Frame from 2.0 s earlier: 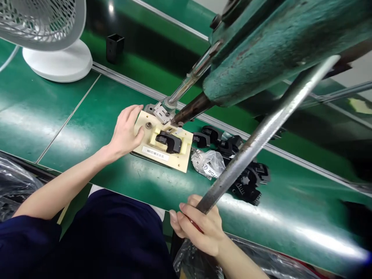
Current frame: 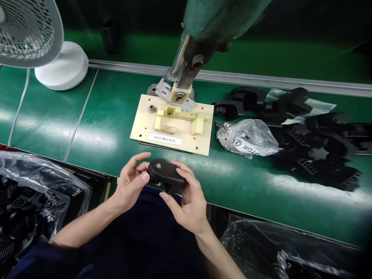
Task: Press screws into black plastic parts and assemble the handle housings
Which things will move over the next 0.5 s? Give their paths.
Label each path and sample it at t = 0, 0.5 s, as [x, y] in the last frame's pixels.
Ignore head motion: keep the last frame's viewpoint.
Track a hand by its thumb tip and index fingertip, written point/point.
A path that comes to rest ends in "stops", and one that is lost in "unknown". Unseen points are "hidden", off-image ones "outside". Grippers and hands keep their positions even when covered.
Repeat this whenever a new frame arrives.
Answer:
black plastic clamp with fitted knob: [167, 174] [174, 180]
left hand: [148, 169]/[149, 153] [163, 196]/[167, 179]
right hand: [164, 190]/[175, 167] [184, 178]/[172, 176]

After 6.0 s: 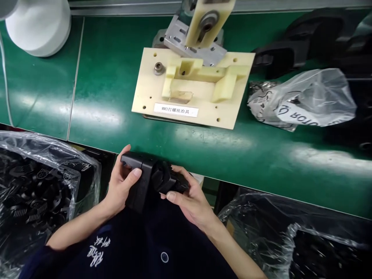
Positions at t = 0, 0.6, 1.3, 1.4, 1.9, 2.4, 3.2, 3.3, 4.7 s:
black plastic clamp with fitted knob: [169, 180] [157, 200] [159, 188] [158, 188] [151, 184] [152, 197] [145, 179] [145, 178] [139, 184]
black Bosch handle housing: [138, 180] [137, 192] [137, 192] [136, 191] [132, 190] [134, 188] [130, 188] [130, 188] [128, 184]
left hand: [140, 165]/[130, 146] [143, 177]/[131, 156] [147, 178]/[133, 161] [145, 177]/[132, 162] [139, 174]/[128, 162] [140, 184]/[122, 159] [136, 167]/[127, 173] [136, 167]/[127, 172] [132, 164]/[124, 170]
right hand: [167, 191]/[166, 170] [145, 211]/[146, 200] [146, 196]/[146, 184] [145, 197]/[148, 185] [145, 193]/[154, 180] [144, 213]/[146, 200] [153, 178]/[150, 172] [153, 177]/[150, 173] [148, 182]/[145, 179]

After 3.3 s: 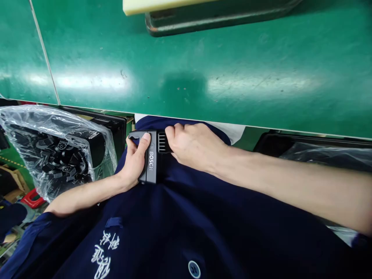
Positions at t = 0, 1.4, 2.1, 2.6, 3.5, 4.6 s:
black plastic clamp with fitted knob: [165, 143] [159, 149] [161, 167] [170, 140] [194, 119] hidden
black Bosch handle housing: [147, 155] [143, 151] [137, 143] [140, 148] [142, 136] hidden
left hand: [150, 129]/[141, 138] [144, 126]/[136, 135] [143, 138]/[108, 106] [145, 141]/[111, 105] [139, 94]/[129, 93] unknown
right hand: [177, 140]/[171, 135] [169, 146]/[165, 144] [160, 181]/[162, 173] [171, 160]/[178, 151] [187, 142]/[175, 91] unknown

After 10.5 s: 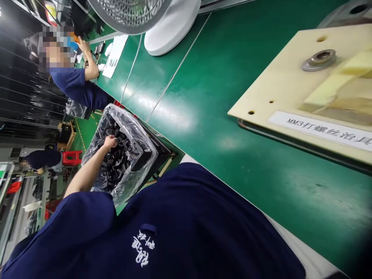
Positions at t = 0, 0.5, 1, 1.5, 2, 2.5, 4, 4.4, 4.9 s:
black plastic clamp body: hidden hidden [114, 146] [156, 169] [182, 208] [229, 246] [280, 202] hidden outside
black knob screw: hidden hidden hidden [197, 225] [209, 241] [284, 232] [274, 214] hidden outside

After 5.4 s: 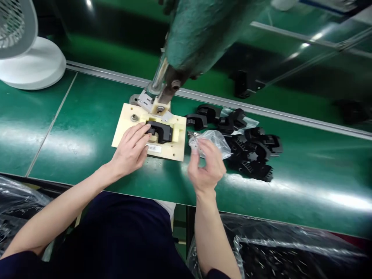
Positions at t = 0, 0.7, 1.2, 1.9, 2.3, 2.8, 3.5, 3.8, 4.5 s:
small metal retaining clip: hidden [216, 143] [220, 162] [167, 173] [166, 177] [161, 179] [166, 184] [165, 179] [163, 154]
left hand: [146, 145]/[155, 136] [146, 146]/[154, 138] [142, 160]/[154, 154] [165, 174]/[165, 165] [168, 175]/[163, 163] [161, 178]/[160, 162] [167, 179]/[163, 167] [165, 177]/[162, 160] [148, 151]/[149, 131]
right hand: [196, 149]/[195, 141] [216, 145]/[212, 144] [223, 159]/[224, 156] [169, 171]/[167, 171] [168, 172]/[165, 174] [160, 178]/[161, 178] [167, 185]/[162, 185] [168, 181]/[162, 179] [165, 154]/[160, 157]

